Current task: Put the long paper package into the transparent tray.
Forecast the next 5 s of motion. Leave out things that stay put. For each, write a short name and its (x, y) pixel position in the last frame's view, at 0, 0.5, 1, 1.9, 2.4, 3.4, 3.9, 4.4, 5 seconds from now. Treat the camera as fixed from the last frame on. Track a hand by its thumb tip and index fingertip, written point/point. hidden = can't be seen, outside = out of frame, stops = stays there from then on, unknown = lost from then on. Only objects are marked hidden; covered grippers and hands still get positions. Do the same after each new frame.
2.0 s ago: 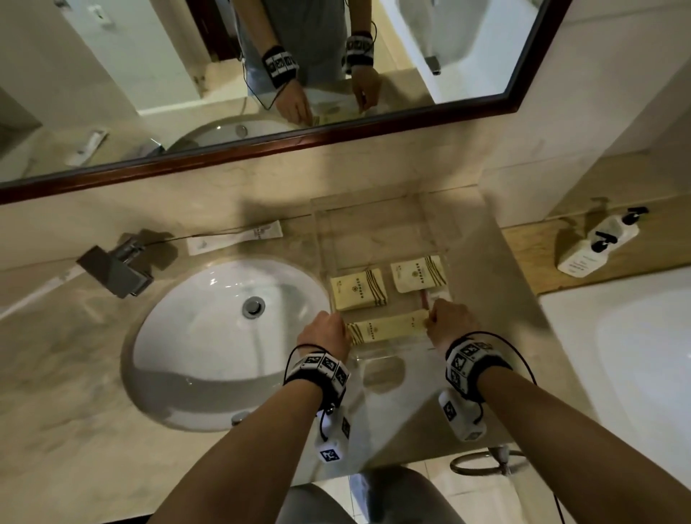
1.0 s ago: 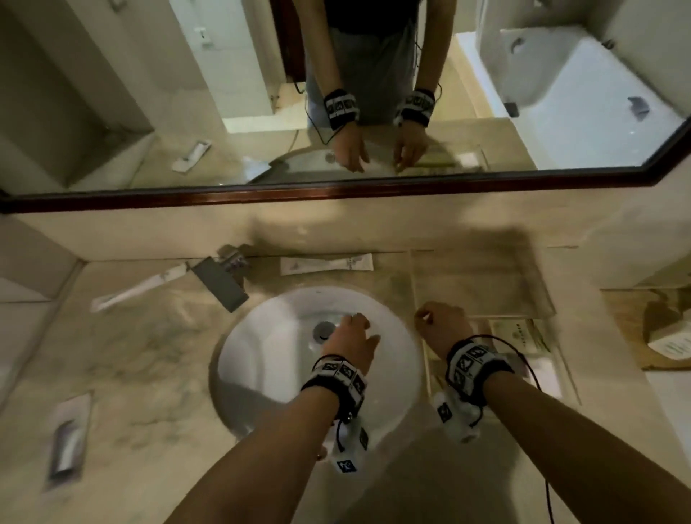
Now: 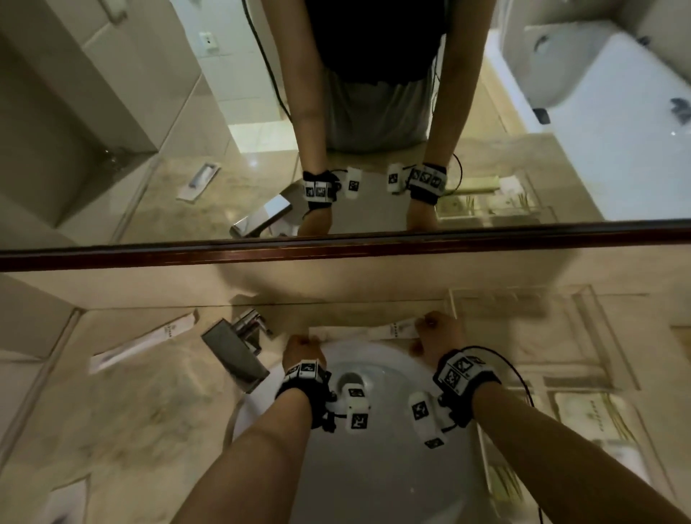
long white paper package: (363, 332) (509, 410) (568, 460) (545, 466) stops
white comb package: (144, 342) (144, 342) (144, 342) (144, 342) (144, 342) (148, 342) (136, 367) (169, 447) (345, 474)
left hand: (313, 336)/(309, 341) (444, 412)/(434, 410) (499, 452)/(486, 448) (473, 467)/(465, 454) (202, 487)/(208, 478) (93, 360)/(94, 364) (74, 389)/(78, 389) (97, 473)/(101, 468) (267, 487)/(275, 484)
right hand: (420, 323)/(418, 330) (585, 398)/(589, 414) (661, 455)/(652, 461) (566, 450)/(573, 458) (267, 451)/(272, 467) (192, 321)/(205, 319) (180, 342)/(189, 347) (228, 420)/(225, 425) (413, 457)/(402, 460)

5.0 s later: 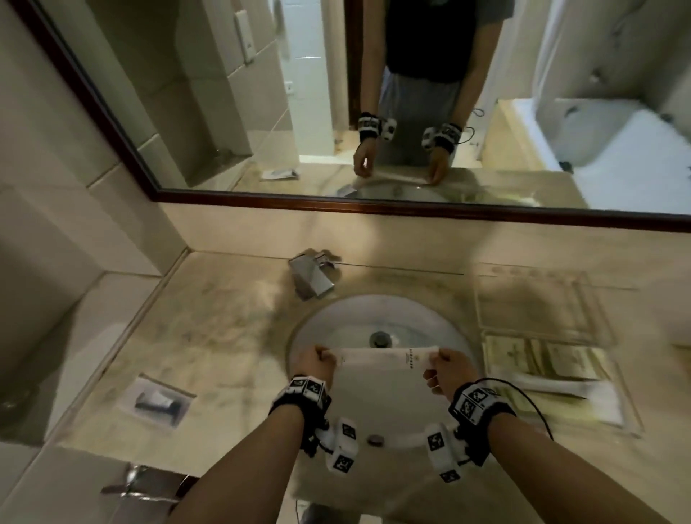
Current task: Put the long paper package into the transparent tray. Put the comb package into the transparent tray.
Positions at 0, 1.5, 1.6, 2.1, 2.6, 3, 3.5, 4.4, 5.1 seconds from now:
white comb package: (383, 359) (551, 384) (553, 385) (542, 388) (541, 389) (546, 388) stops
left hand: (330, 353)/(333, 357) (514, 369)/(511, 352) (527, 377)/(528, 358) (529, 382)/(529, 371) (528, 382)/(523, 378) (540, 371)/(542, 354) (531, 361)/(529, 342) (234, 390)/(239, 381) (146, 403)/(122, 381)
right hand: (435, 355)/(425, 361) (619, 386)/(619, 385) (614, 384)/(616, 376) (579, 387)/(570, 375) (580, 385)/(579, 380) (575, 372)/(554, 352) (579, 364)/(553, 345) (301, 365)/(299, 369) (169, 408)/(183, 389)

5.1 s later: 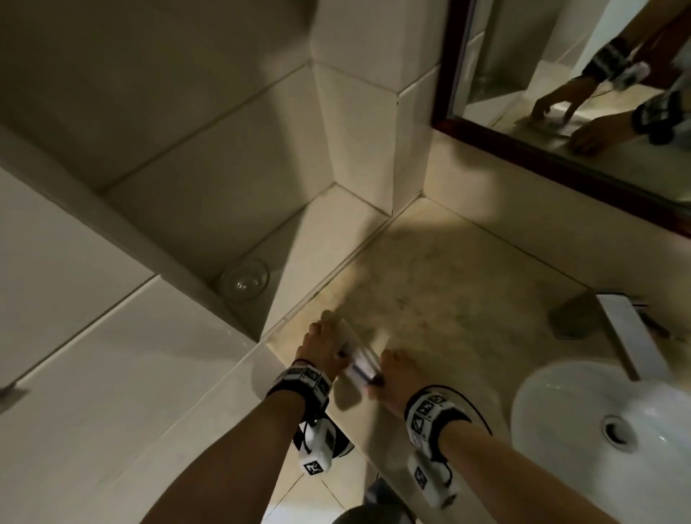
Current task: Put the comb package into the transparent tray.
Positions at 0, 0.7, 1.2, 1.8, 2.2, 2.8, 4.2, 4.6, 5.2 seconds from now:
clear razor packet: (360, 359) (615, 504) outside outside outside stops
left hand: (349, 360)/(330, 319) (563, 470)/(548, 466) outside outside outside outside outside outside outside
right hand: (371, 383)/(384, 364) outside outside outside outside outside outside outside outside

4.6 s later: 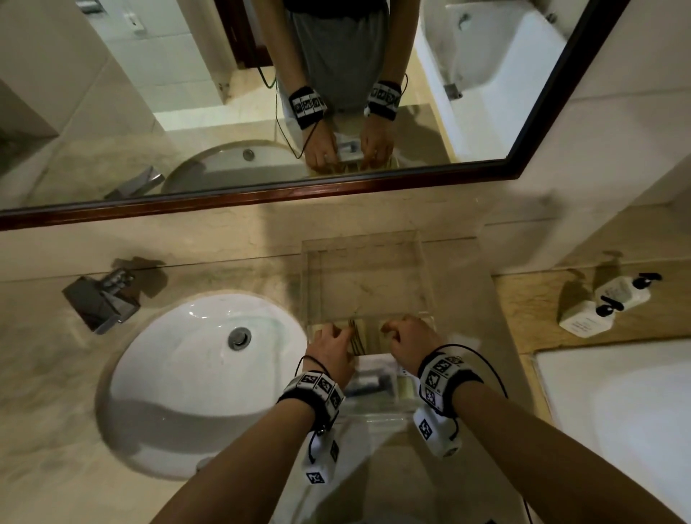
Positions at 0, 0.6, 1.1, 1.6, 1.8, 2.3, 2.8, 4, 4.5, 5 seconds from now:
clear razor packet: (370, 384) (370, 384) (370, 384) (370, 384) (370, 384) (370, 384) (381, 387) (378, 387) (356, 336) (356, 336)
left hand: (350, 355)/(353, 328) (349, 358)/(350, 331) (339, 357)/(351, 327) (346, 367)/(342, 331) (346, 362)/(343, 329) (320, 387)/(323, 371) (358, 395)/(372, 374) (370, 406)/(371, 377) (323, 375)/(312, 355) (308, 362)/(306, 363)
right hand: (394, 334)/(382, 330) (371, 357)/(362, 348) (364, 367)/(362, 360) (390, 346)/(389, 342) (396, 340)/(393, 329) (416, 360)/(419, 354) (410, 375)/(407, 355) (415, 382)/(416, 379) (432, 361)/(437, 364) (435, 349)/(436, 353)

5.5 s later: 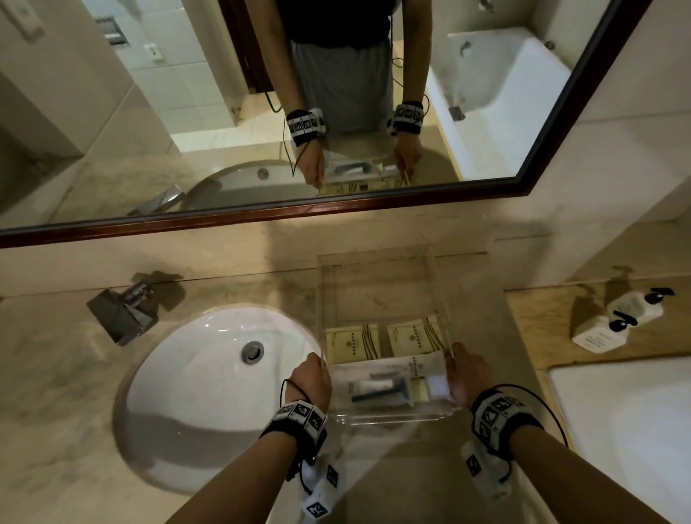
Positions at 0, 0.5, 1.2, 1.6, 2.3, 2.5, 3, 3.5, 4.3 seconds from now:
transparent tray: (389, 370) (388, 355) (384, 343) (383, 340) (384, 336) (384, 334) (383, 330) (382, 330) (382, 319)
left hand: (324, 361)/(320, 364) (322, 346)/(318, 350) (324, 341)/(326, 355) (325, 337)/(325, 353) (335, 350)/(336, 368) (328, 345)/(331, 363) (348, 333)/(336, 359) (349, 331)/(334, 358) (352, 337)/(336, 347)
right hand: (449, 355)/(451, 359) (438, 343)/(446, 347) (434, 324)/(442, 339) (431, 325)/(439, 333) (423, 325)/(438, 333) (423, 326)/(439, 332) (403, 328)/(435, 333) (401, 332)/(439, 332) (417, 329)/(433, 335)

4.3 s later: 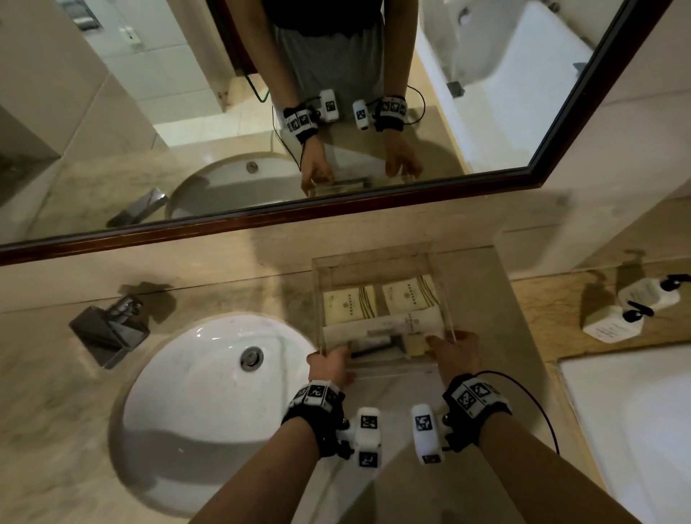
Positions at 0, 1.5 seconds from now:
transparent tray: (383, 325) (377, 294)
left hand: (352, 347)/(337, 355) (358, 348)/(363, 343)
right hand: (422, 336)/(439, 340) (434, 328)/(429, 327)

